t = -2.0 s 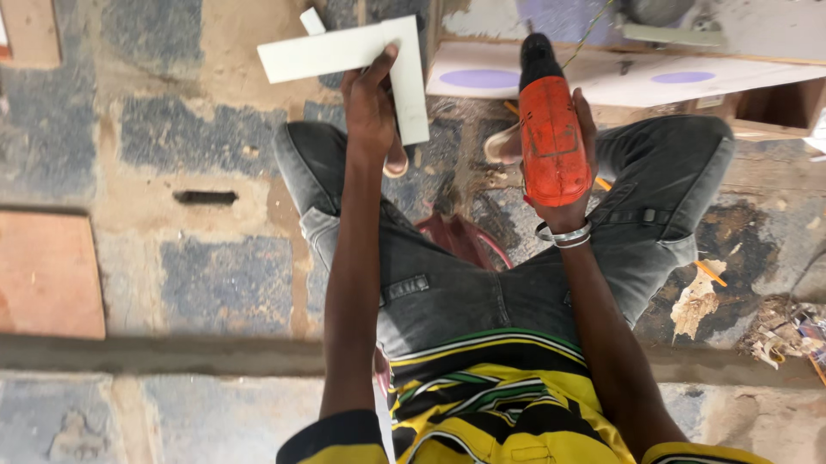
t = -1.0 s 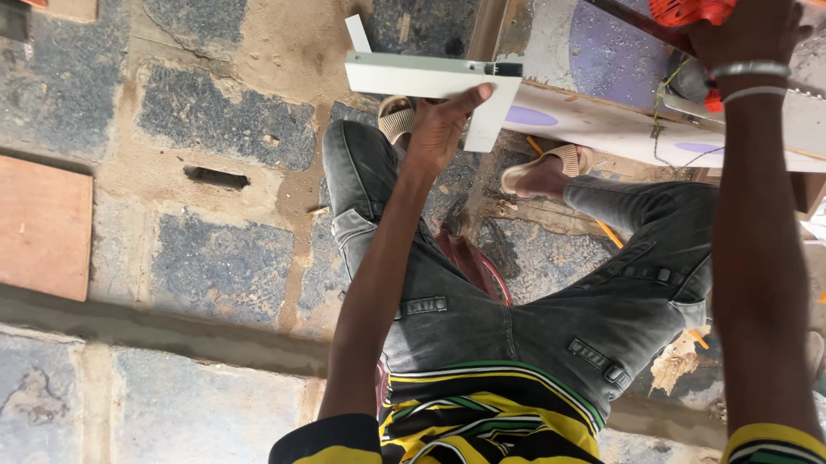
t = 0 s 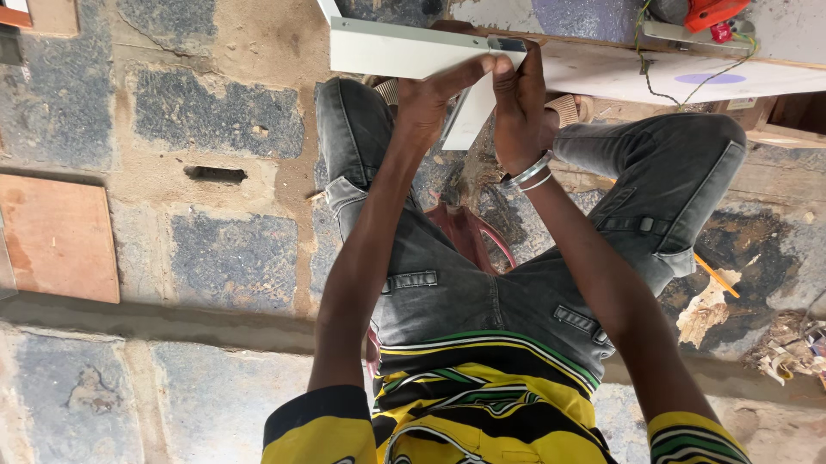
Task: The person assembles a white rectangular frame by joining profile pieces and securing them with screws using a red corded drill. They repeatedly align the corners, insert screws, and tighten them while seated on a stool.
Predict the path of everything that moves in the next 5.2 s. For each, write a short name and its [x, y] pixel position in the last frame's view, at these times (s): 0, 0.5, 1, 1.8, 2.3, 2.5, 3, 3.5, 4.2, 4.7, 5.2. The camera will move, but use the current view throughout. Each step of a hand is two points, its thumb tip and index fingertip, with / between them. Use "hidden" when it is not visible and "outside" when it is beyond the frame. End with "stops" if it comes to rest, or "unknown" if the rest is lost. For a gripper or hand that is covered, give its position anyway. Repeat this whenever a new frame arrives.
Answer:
white L-shaped frame section: [462, 59] [471, 53] [514, 39] [497, 88] [493, 91] [497, 90] [490, 87] [490, 75] [486, 82] [497, 76] [495, 85]
left hand: [482, 71]/[478, 52] [470, 42]/[462, 24] [469, 48]/[459, 71] [507, 111]/[497, 78] [509, 112]/[496, 79] [512, 106]/[493, 78] [505, 98]/[488, 74] [472, 75]/[477, 50] [471, 76]/[477, 69] [480, 91]/[485, 91] [481, 97]/[476, 111]
right hand: [504, 69]/[513, 51] [483, 68]/[494, 34] [510, 67]/[526, 41] [499, 109]/[510, 82] [498, 104]/[513, 76] [498, 107]/[516, 74] [491, 111]/[507, 83] [492, 105]/[496, 68] [471, 109]/[493, 60] [498, 106]/[507, 61] [482, 118]/[495, 52]

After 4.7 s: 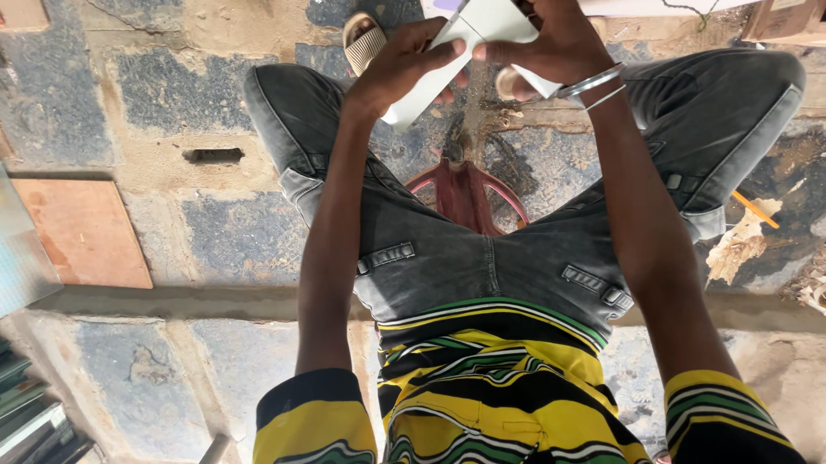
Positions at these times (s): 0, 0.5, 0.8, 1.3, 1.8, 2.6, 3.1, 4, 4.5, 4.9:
white L-shaped frame section: [480, 26] [478, 38] [475, 41] [473, 15] outside [428, 7] [393, 54] [232, 180] [237, 145] [242, 122]
short white profile piece: outside outside outside outside outside outside outside outside [328, 26] [361, 63]
left hand: [460, 47]/[470, 45] [461, 55]/[460, 70] [461, 56]/[457, 63] [446, 25]/[455, 10] [428, 12]/outside [452, 28]/outside outside [232, 185]/[260, 176] [238, 146]/[259, 147] [241, 141]/[267, 109]
right hand: [483, 62]/[490, 7] [467, 78]/outside [471, 72]/[483, 5] [525, 31]/outside outside outside outside [376, 55]/[370, 27] [371, 75]/[381, 46] [406, 124]/[406, 75]

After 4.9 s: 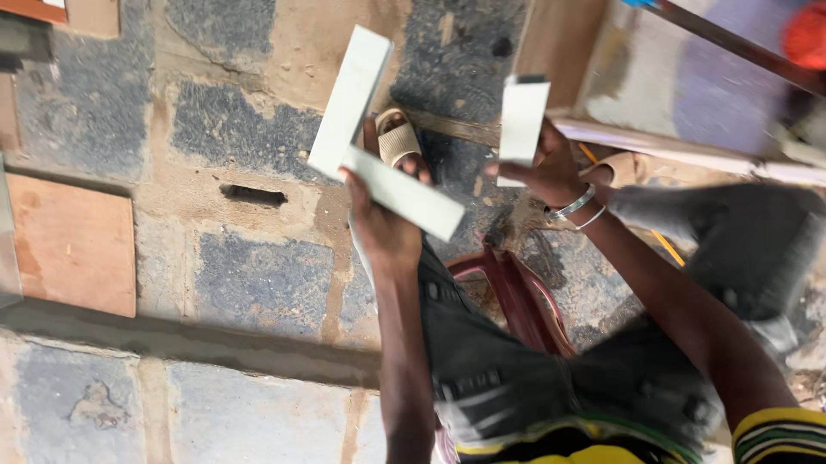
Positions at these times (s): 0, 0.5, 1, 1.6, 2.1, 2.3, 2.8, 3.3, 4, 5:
white L-shaped frame section: [348, 148] [482, 140] [484, 137] [496, 139] [492, 134] [491, 133] [490, 133] [490, 130] [490, 132] [488, 267]
short white profile piece: [521, 129] [694, 233] [707, 215] [708, 217] [713, 221] [707, 217] [696, 210] [696, 218] [697, 218] outside
left hand: [348, 173]/[374, 137] [525, 172]/[502, 109] [564, 184]/[544, 118] [580, 197]/[545, 109] [578, 194]/[564, 132] [583, 198]/[576, 146] [588, 204]/[583, 150] [589, 202]/[581, 147] [593, 210]/[585, 152] [629, 248]/[623, 211]
right hand: [497, 172]/[506, 121] [623, 205]/[613, 161] [637, 178]/[637, 147] [610, 194]/[642, 148] [604, 204]/[639, 151] [604, 202]/[640, 146] [614, 195]/[634, 145] [617, 195]/[638, 151] [619, 195]/[643, 151] [675, 247]/[717, 230]

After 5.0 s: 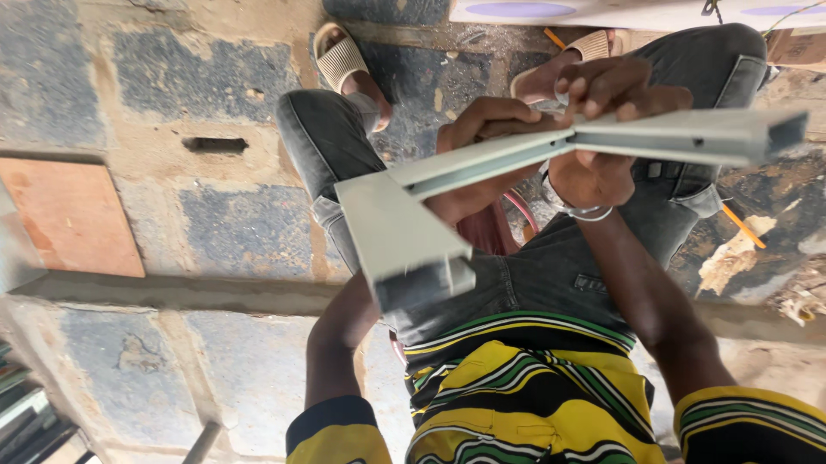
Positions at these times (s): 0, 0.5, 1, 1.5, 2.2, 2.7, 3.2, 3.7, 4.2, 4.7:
white L-shaped frame section: [400, 206] [374, 195] [377, 68] [378, 67] [332, 73] [330, 57] [331, 67] [339, 106] [335, 129] [339, 123]
short white profile piece: [684, 135] [666, 146] [608, 48] [558, 60] outside outside outside [472, 22] [481, 45] [485, 45]
metal screw: hidden hidden hidden hidden hidden hidden hidden [526, 96] [538, 109] [537, 107]
left hand: [546, 158]/[527, 116] [497, 142]/[523, 116] [513, 133]/[501, 95] [497, 140]/[497, 111] [425, 88]/[418, 70] [394, 75]/[392, 55] [397, 84]/[401, 56] [447, 113]/[442, 92] [456, 125]/[446, 102] [463, 125]/[450, 99]
right hand: [582, 143]/[619, 112] [564, 139]/[608, 113] [545, 115]/[581, 62] [523, 118]/[540, 78] unknown

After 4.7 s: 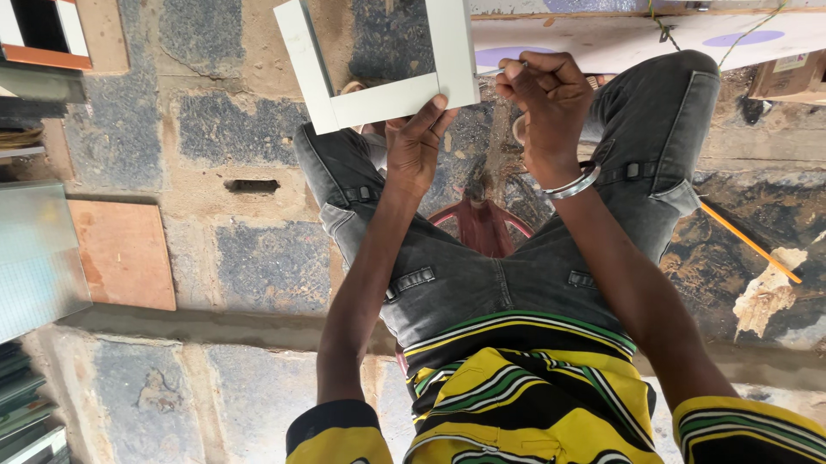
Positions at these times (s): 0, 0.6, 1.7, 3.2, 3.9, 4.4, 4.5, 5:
white L-shaped frame section: [339, 103] [333, 98] [361, 93] [349, 91] [350, 92] [340, 94] stops
short white profile piece: [452, 39] [470, 42] [466, 53] [466, 65] [466, 67] [467, 62] [468, 53] [467, 36]
left hand: [439, 104]/[430, 88] [452, 101]/[438, 81] [434, 98]/[427, 86] [446, 92]/[443, 83] stops
right hand: [514, 70]/[520, 59] [498, 71]/[486, 71] [483, 85]/[494, 48] [477, 78]/[480, 65] [477, 80]/[482, 66] [479, 83]/[492, 71] stops

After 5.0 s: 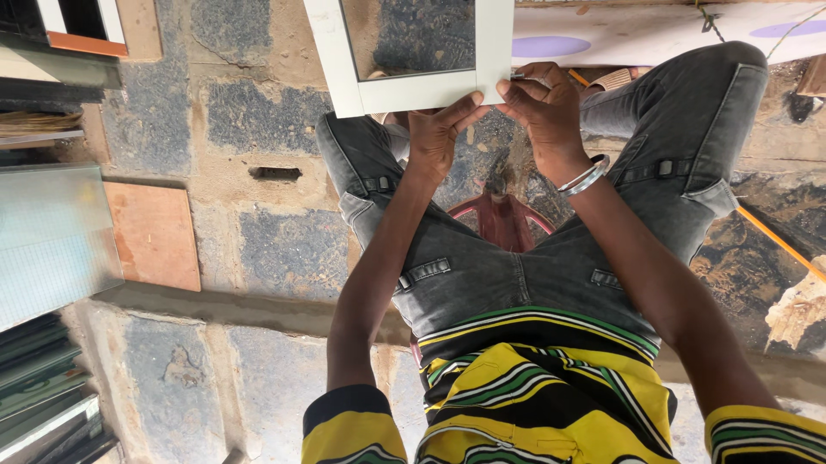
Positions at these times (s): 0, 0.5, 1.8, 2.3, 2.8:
white L-shaped frame section: [365, 93] [364, 91] [394, 75] [397, 66] [413, 69]
short white profile piece: [494, 36] [496, 36] [532, 71] [542, 74] [547, 99]
metal screw: [519, 77] [518, 78] hidden [531, 124] [535, 147]
left hand: [474, 98]/[470, 83] [473, 99]/[469, 83] [490, 124]/[486, 105] [491, 125]/[489, 109] [492, 146]/[491, 121]

